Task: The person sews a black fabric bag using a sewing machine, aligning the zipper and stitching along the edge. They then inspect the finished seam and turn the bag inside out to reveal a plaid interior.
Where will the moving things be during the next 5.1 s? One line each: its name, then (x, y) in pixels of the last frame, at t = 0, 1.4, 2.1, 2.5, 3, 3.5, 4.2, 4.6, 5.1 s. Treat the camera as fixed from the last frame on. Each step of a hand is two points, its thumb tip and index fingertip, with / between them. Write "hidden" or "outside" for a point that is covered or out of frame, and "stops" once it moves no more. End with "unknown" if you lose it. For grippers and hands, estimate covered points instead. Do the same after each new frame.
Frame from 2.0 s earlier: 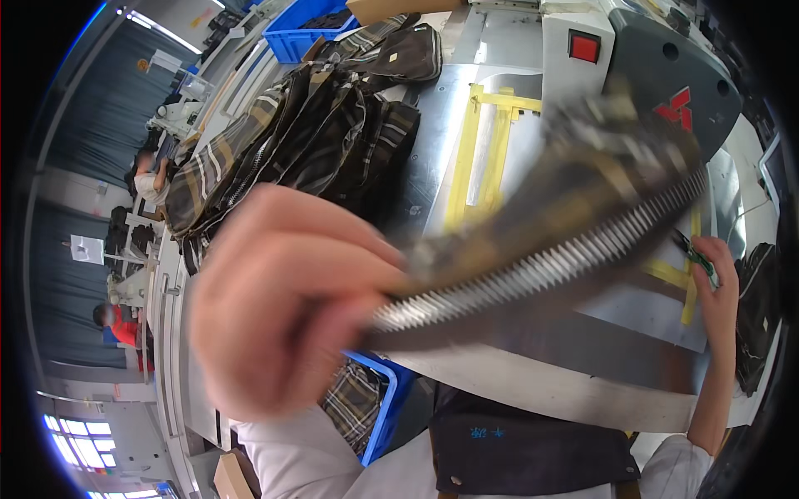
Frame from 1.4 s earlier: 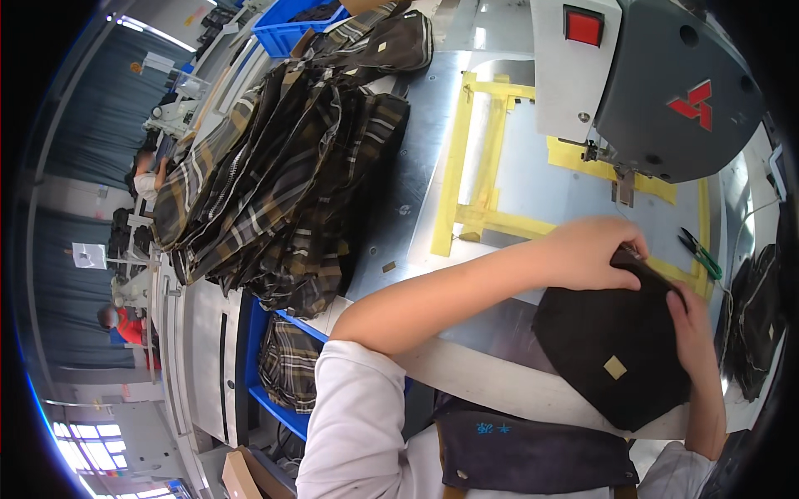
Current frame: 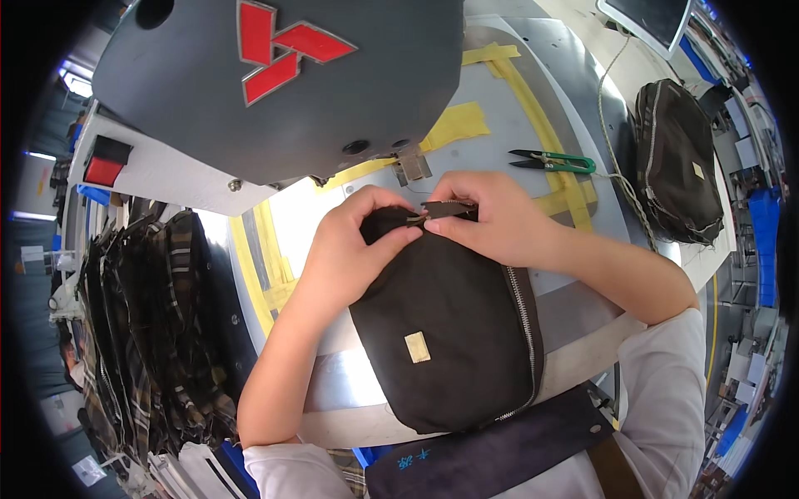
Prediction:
left hand: (410, 234)/(403, 216) (407, 241)/(416, 227) (404, 237)/(407, 228) (406, 233)/(404, 222) (409, 230)/(411, 219) (423, 237)/(415, 223) (409, 230)/(402, 220) (418, 230)/(407, 217) (416, 244)/(413, 234)
right hand: (436, 228)/(438, 218) (436, 218)/(440, 217) (429, 224)/(436, 216) (451, 229)/(437, 214) (442, 229)/(437, 215) (435, 213)/(445, 220) (450, 211)/(446, 192) (443, 221)/(440, 210) (433, 220)/(442, 222)

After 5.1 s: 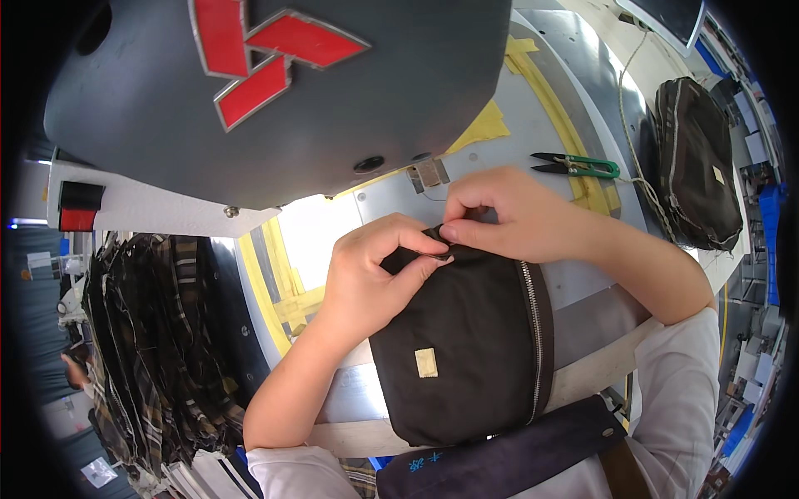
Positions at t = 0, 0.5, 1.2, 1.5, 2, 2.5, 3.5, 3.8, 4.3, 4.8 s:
black zippered bag with plaid lining: (462, 337) (461, 337) (460, 337) (457, 338) (458, 337) (457, 334) (458, 336) (460, 336) (456, 331) (457, 321)
left hand: (431, 255)/(428, 245) (430, 246)/(418, 239) (437, 236)/(424, 231) (434, 244)/(422, 233) (431, 239)/(427, 227) (418, 226)/(413, 222) (423, 234)/(416, 224) (422, 230)/(416, 225) (414, 222)/(410, 215) (412, 211)/(400, 208)
right hand: (449, 230)/(458, 231) (457, 237)/(456, 231) (453, 234)/(454, 228) (451, 236)/(455, 230) (457, 226)/(460, 221) (450, 233)/(458, 224) (449, 236)/(452, 221) (450, 237)/(455, 221) (452, 225)/(454, 213) (453, 200)/(459, 189)

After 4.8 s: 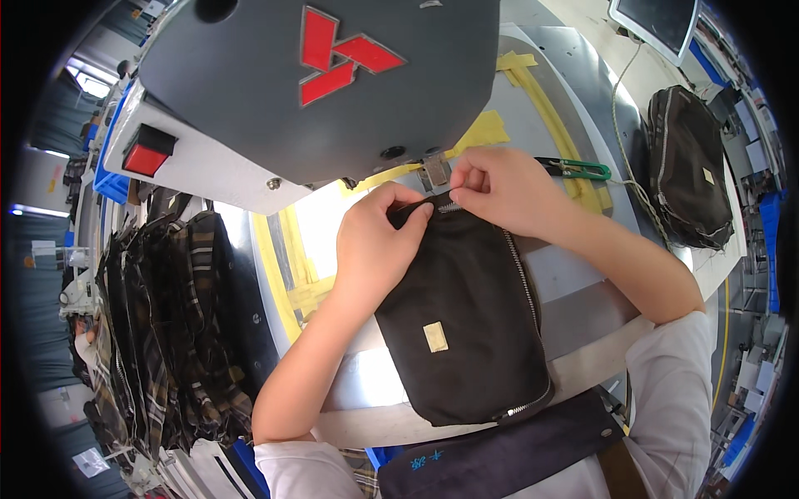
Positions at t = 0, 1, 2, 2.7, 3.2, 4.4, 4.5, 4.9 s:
black zippered bag with plaid lining: (462, 312) (463, 290) (464, 291) (461, 289) stops
left hand: (422, 209)/(412, 206) (420, 172)/(404, 166) (422, 177)/(408, 166) (418, 195)/(406, 176) (431, 227)/(426, 191) (428, 230)/(424, 194) stops
right hand: (459, 199)/(465, 190) (461, 170)/(449, 169) (468, 183)/(448, 177) (462, 200)/(441, 179) (462, 179)/(468, 166) (462, 173)/(457, 166) (462, 173)/(456, 167) (459, 176)/(455, 178)

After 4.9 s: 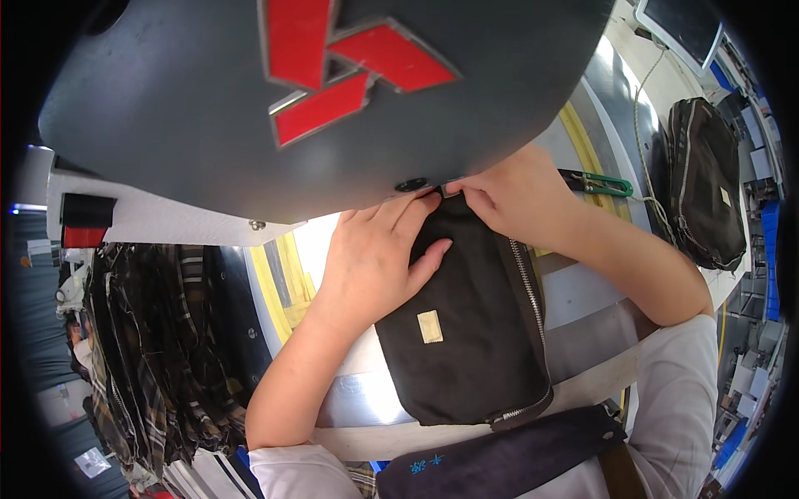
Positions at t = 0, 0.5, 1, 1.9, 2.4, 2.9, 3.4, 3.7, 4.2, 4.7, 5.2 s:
left hand: (433, 245)/(430, 204) (432, 248)/(431, 202) (430, 244)/(428, 199) (425, 242)/(424, 196) (422, 227)/(415, 185) (425, 228)/(420, 184) (433, 245)/(429, 203) (434, 244)/(428, 201) (433, 235)/(425, 193) (430, 223)/(420, 187) (416, 239)/(410, 204)
right hand: (472, 186)/(468, 189) (478, 202)/(459, 184) (480, 211)/(460, 186) (481, 209)/(459, 186) (475, 192)/(454, 170) (478, 197)/(457, 173) (487, 212)/(465, 188) (487, 209)/(465, 184) (487, 204)/(461, 177) (484, 196)/(460, 170) (475, 201)/(461, 179)

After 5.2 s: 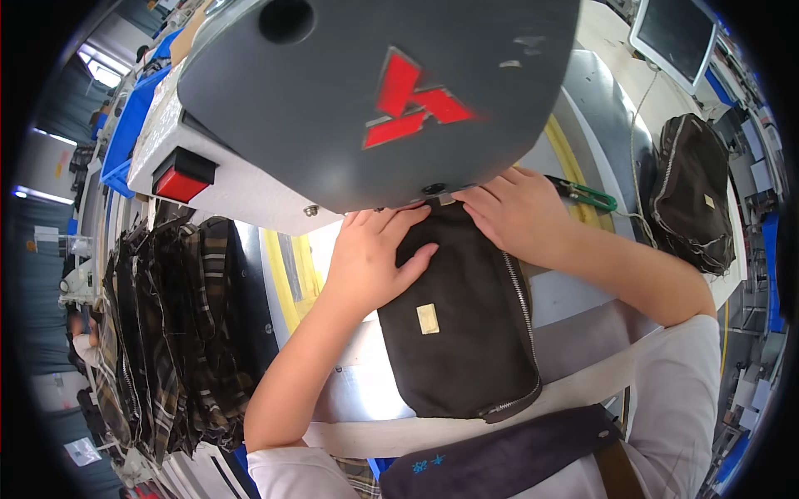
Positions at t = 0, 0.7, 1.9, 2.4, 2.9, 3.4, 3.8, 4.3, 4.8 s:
black zippered bag with plaid lining: (459, 309) (440, 372) (438, 372) (456, 375) (457, 387) (484, 356) (457, 317) (495, 351) (496, 348)
green-handled thread snips: (581, 192) (581, 192) (517, 222) (567, 179) stops
left hand: (424, 245)/(420, 213) (443, 299)/(441, 282) (445, 297)/(445, 290) (452, 304)/(456, 297) (458, 329)/(458, 343) (440, 301)/(437, 264) (404, 291)/(395, 268) (452, 270)/(451, 241) (451, 281)/(458, 269)
right hand: (477, 212)/(464, 192) (548, 238)/(548, 216) (498, 226)/(512, 211) (497, 305)/(493, 291) (510, 330)/(504, 324) (497, 330)/(472, 297) (513, 255)/(508, 241) (475, 271)/(470, 250) (473, 250)/(466, 239)

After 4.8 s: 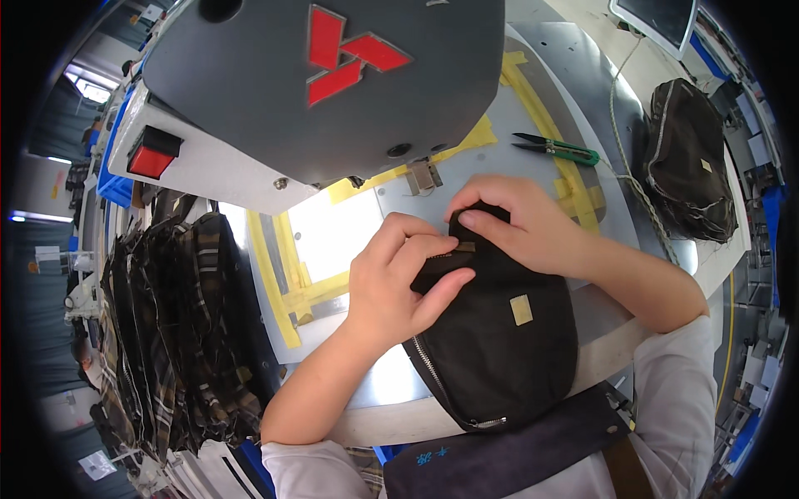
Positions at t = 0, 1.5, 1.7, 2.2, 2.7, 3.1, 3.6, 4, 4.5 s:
left hand: (443, 257)/(447, 243) (435, 247)/(438, 241) (436, 250)/(438, 243) (425, 243)/(420, 239) (431, 242)/(423, 234) (424, 233)/(417, 222) (430, 246)/(432, 233) (433, 255)/(440, 246) (427, 259)/(430, 248)
right hand: (463, 224)/(455, 214) (459, 243)/(451, 227) (460, 243)/(453, 228) (462, 262)/(454, 257) (462, 254)/(457, 246) (472, 243)/(466, 239) (472, 254)/(468, 250) (477, 239)/(471, 223) (452, 241)/(460, 235)

